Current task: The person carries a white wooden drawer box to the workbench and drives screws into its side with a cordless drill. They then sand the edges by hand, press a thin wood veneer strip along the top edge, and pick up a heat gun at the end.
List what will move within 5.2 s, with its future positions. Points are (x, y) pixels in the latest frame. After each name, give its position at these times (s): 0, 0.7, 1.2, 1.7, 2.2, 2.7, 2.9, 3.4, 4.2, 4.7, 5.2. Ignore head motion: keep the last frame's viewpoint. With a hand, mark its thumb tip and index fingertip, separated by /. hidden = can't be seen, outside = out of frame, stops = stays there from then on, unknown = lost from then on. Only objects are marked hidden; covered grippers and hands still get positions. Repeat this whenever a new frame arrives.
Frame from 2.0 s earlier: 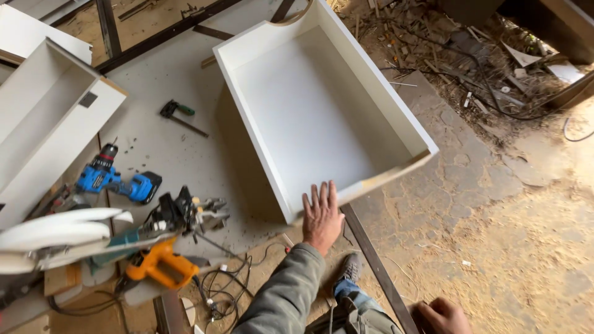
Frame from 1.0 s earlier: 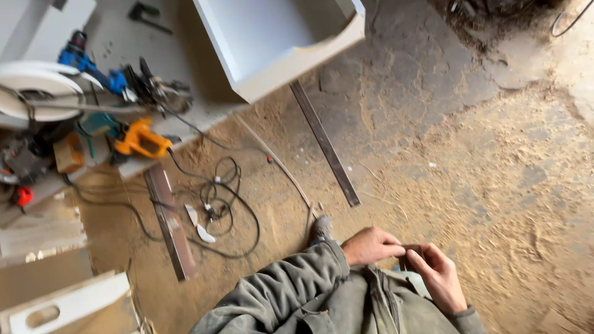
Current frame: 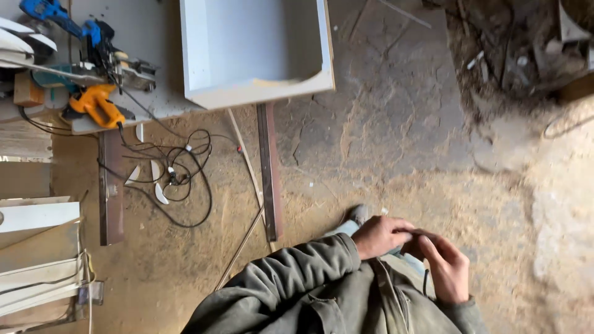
folded brown sandpaper: (414, 238) (462, 15) outside outside outside outside outside outside outside outside outside
left hand: (409, 238)/(414, 230) (447, 30)/(445, 34) outside outside outside outside outside outside outside outside outside
right hand: (425, 240)/(417, 233) (472, 37)/outside outside outside outside outside outside outside outside outside outside

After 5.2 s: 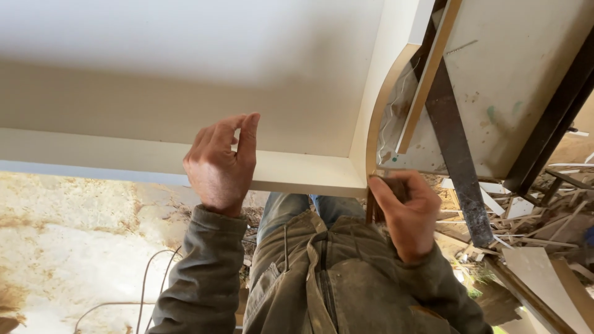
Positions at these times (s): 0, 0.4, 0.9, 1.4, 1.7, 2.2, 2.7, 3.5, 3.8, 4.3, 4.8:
folded brown sandpaper: (386, 193) (387, 190) (388, 187) (407, 209) (407, 218) (435, 199) (402, 209) (378, 208) (378, 203) (384, 221) (408, 186)
left hand: (255, 116)/(245, 123) (254, 115)/(246, 122) (253, 116)/(245, 122) (265, 127)/(255, 129) (364, 204)/(344, 180) (349, 214)/(349, 174) (362, 203)/(345, 178) (282, 126)/(269, 121) (284, 127)/(271, 123) (365, 191)/(342, 169) (364, 202)/(370, 178)
right hand: (376, 182)/(382, 184) (376, 181)/(380, 182) (374, 179)/(382, 181) (406, 194)/(408, 194) (386, 226)/(398, 216) (425, 208)/(425, 207) (395, 202)/(395, 200) (370, 196)/(380, 197) (368, 190)/(380, 194) (380, 210)/(385, 210) (396, 177)/(401, 174)

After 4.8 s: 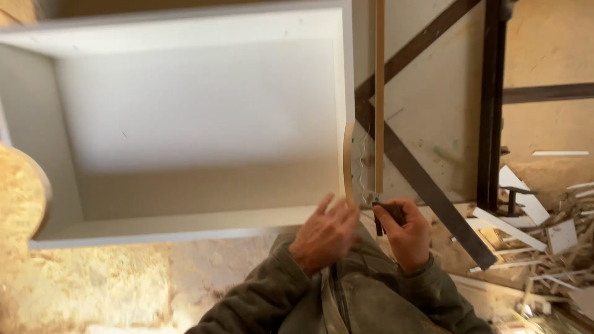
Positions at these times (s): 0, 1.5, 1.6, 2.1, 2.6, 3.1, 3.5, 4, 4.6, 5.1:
folded brown sandpaper: (388, 215) (316, 151) (302, 147) (275, 146) stops
left hand: (356, 233)/(356, 213) (319, 180)/(305, 180) (308, 186)/(296, 188) (256, 244)/(230, 218) (173, 285)/(160, 270) (82, 285)/(76, 274) (3, 253)/(6, 243) outside outside outside
right hand: (379, 211)/(383, 208) (304, 152)/(302, 140) (290, 147)/(289, 126) (251, 248)/(245, 208) (155, 243)/(137, 206) (45, 267)/(20, 228) (24, 231)/(16, 203) outside outside outside

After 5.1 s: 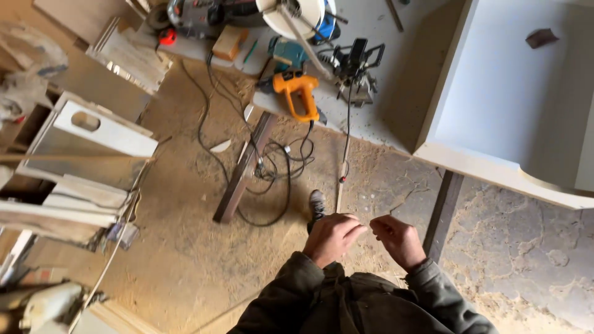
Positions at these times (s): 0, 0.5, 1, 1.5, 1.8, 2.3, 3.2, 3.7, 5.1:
roll of white edge banding: (293, 13) (293, 13) (308, 21) (327, 17) (358, 58) (406, 99) (426, 105) (405, 114) (414, 111)
left hand: (362, 227)/(358, 225) (344, 120)/(339, 120) (356, 75)/(353, 65) (410, 87)/(422, 70) (438, 139)/(449, 130) (493, 174)/(503, 166) (487, 182)/(503, 177) (485, 184)/(498, 177) (486, 187)/(496, 180)
right hand: (374, 226)/(374, 221) (344, 5)/(347, 4) (384, 57)/(379, 55) (447, 108)/(444, 107) (506, 149)/(507, 152) (557, 200)/(550, 200) (585, 208)/(592, 218) (548, 205)/(548, 211) (532, 189)/(540, 183)

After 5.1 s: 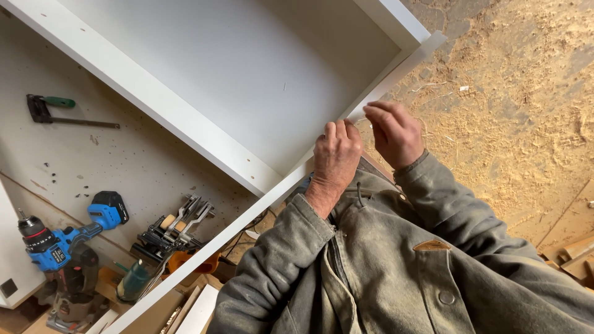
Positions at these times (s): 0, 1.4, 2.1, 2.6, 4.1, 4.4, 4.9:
roll of white edge banding: (237, 227) (207, 251) (198, 246) (181, 257) (225, 236) stops
short white edge banding strip: hidden hidden (389, 80) (297, 44) (267, 31) stops
left hand: (347, 134)/(343, 123) (326, 144)/(321, 147) (321, 152)/(319, 151) (269, 161)/(263, 152) (326, 155)/(329, 137) (332, 151)/(332, 134) (340, 141)/(335, 132)
right hand: (370, 115)/(367, 108) (329, 144)/(328, 139) (328, 142)/(331, 138) (274, 130)/(250, 111) (420, 51)/(434, 42) (419, 48)/(432, 45) (409, 55)/(440, 44)

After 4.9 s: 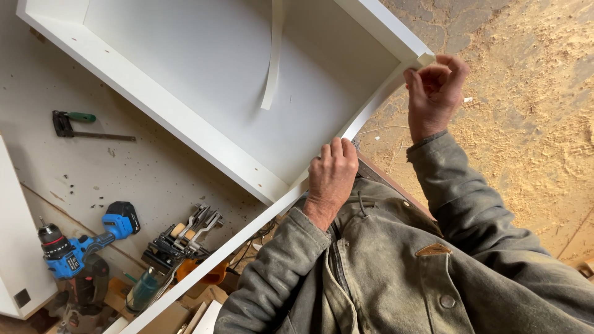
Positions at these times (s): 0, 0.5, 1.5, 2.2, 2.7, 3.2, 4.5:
roll of white edge banding: (232, 244) (289, 182) (219, 255) (211, 253) (179, 248) (149, 273) (149, 273)
short white edge banding strip: hidden hidden hidden hidden (391, 95) (350, 140) (344, 69)
left hand: (345, 152)/(340, 143) (338, 151)/(335, 146) (330, 155)/(326, 150) (332, 152)/(328, 155) (264, 143)/(241, 128) (324, 191)/(321, 180) (204, 243)/(188, 241)
right hand: (409, 69)/(438, 59) (356, 107)/(363, 104) (344, 146)/(338, 144) (335, 151)/(335, 145) (339, 148)/(334, 144) (376, 110)/(372, 108) (364, 56)/(366, 59)

